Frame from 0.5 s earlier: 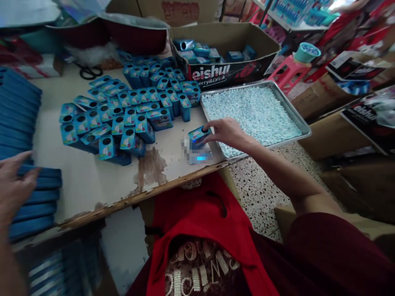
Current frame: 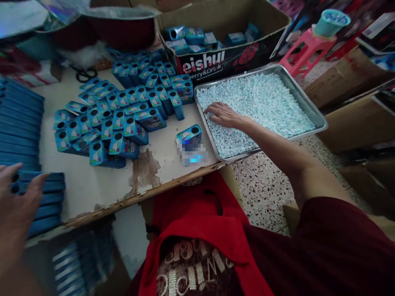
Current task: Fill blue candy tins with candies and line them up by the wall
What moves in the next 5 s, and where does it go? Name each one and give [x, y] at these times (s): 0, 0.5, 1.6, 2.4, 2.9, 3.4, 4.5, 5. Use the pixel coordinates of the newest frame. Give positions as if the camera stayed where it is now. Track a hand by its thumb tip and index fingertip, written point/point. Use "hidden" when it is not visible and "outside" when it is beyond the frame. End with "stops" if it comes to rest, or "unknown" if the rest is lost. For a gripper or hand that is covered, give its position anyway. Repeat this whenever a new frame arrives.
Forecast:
right hand: [209, 118]/[203, 115] [219, 128]/[220, 129] [188, 128]/[193, 127] [195, 135]/[193, 128] [186, 132]/[191, 129] [182, 123]/[191, 121] [177, 135]/[180, 132] [211, 110]/[219, 111]

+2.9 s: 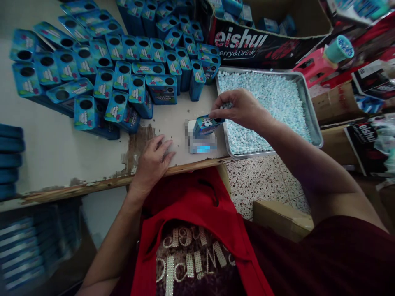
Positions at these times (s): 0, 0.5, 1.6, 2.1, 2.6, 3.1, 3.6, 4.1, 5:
right hand: [206, 116]/[213, 115] [209, 106]/[218, 106] [197, 118]/[200, 115] [237, 100]/[246, 103] [229, 112]/[235, 115] [207, 122]/[213, 116] [212, 106]/[220, 101] [240, 111]/[243, 105] [213, 122]/[214, 116]

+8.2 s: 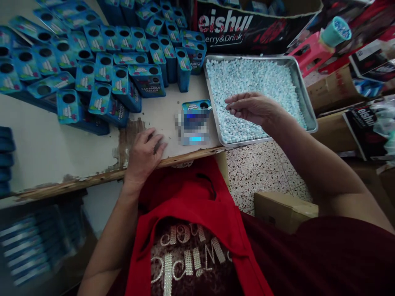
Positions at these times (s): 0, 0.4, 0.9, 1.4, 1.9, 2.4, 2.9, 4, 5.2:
blue candy tin: [196, 113] [196, 113] [196, 113] [196, 113] [196, 113] [196, 113] [196, 113] outside outside
blue candy tin: [126, 89] [126, 89] [126, 89] [126, 89] [126, 89] [126, 89] [126, 89] [135, 74] [198, 115]
left hand: [164, 142]/[164, 137] [164, 142]/[164, 137] [164, 142]/[164, 137] [164, 142]/[164, 137] [165, 142]/[165, 137] [164, 142]/[163, 137] [170, 131]/[167, 118] outside unknown
right hand: [228, 109]/[227, 102] [208, 110]/[218, 104] [196, 88]/[203, 93] [202, 99]/[204, 93] [199, 104]/[200, 96] [232, 91]/[232, 88] [230, 98]/[227, 94] [141, 82]/[133, 79] [241, 127]/[251, 109]

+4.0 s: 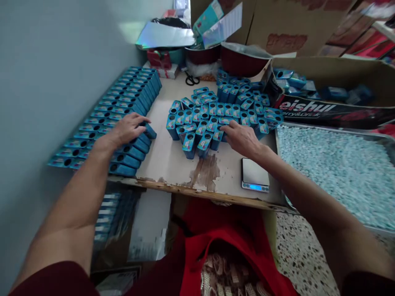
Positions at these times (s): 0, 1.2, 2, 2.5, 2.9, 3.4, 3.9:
blue candy tin: [226, 130] [267, 170] stops
right hand: [227, 135]/[220, 131] [305, 191]/[320, 176] [309, 177]/[309, 175] [280, 163]/[289, 164] [273, 163]/[270, 162] [279, 164]/[269, 163] [288, 167]/[290, 164]

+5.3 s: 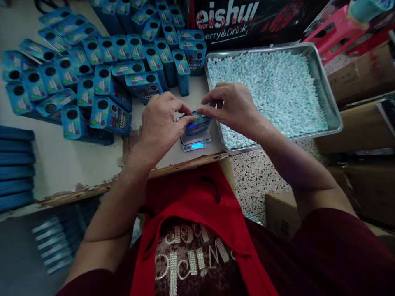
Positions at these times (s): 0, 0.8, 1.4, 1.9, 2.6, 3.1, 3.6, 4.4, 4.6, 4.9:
blue candy tin: [197, 123] outside [9, 124] hidden hidden hidden hidden hidden hidden hidden
blue candy tin: [110, 117] [110, 117] [118, 117] [197, 119] stops
left hand: [196, 112]/[191, 114] outside [7, 103]/[9, 108] unknown
right hand: [201, 107]/[200, 108] [211, 105]/[214, 106] [127, 115]/[129, 113] [204, 118]/[205, 123] [236, 113]/[244, 95] [249, 111]/[247, 108] [215, 115]/[219, 109] [226, 83]/[234, 80] [249, 100]/[254, 98] [230, 112]/[235, 111]

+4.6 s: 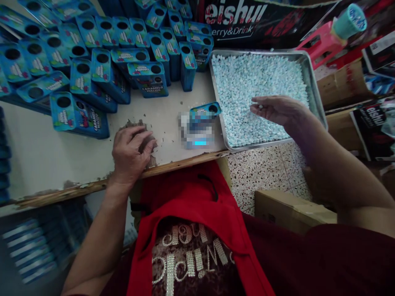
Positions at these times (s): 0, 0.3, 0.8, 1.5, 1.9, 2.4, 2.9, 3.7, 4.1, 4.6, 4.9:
blue candy tin: [204, 116] [204, 116] [204, 116] [216, 87] [221, 87] [220, 86] [213, 90] [195, 119] [197, 119] stops
left hand: [154, 139]/[152, 133] [151, 137]/[148, 134] [163, 134]/[149, 122] [205, 90]/[215, 85] [209, 90]/[218, 85] [211, 91]/[217, 87] [203, 94]/[212, 86] [187, 130]/[170, 109] [139, 146]/[117, 129] [135, 146]/[112, 130] [145, 140]/[126, 126]
right hand: [250, 100]/[255, 98] [233, 110]/[237, 110] [222, 101]/[222, 97] [225, 67]/[216, 94] [227, 72]/[217, 92] [227, 74]/[219, 92] [224, 76]/[221, 92] [203, 84]/[215, 102] [198, 112]/[208, 112] [232, 101]/[233, 94] [219, 96]/[224, 102]

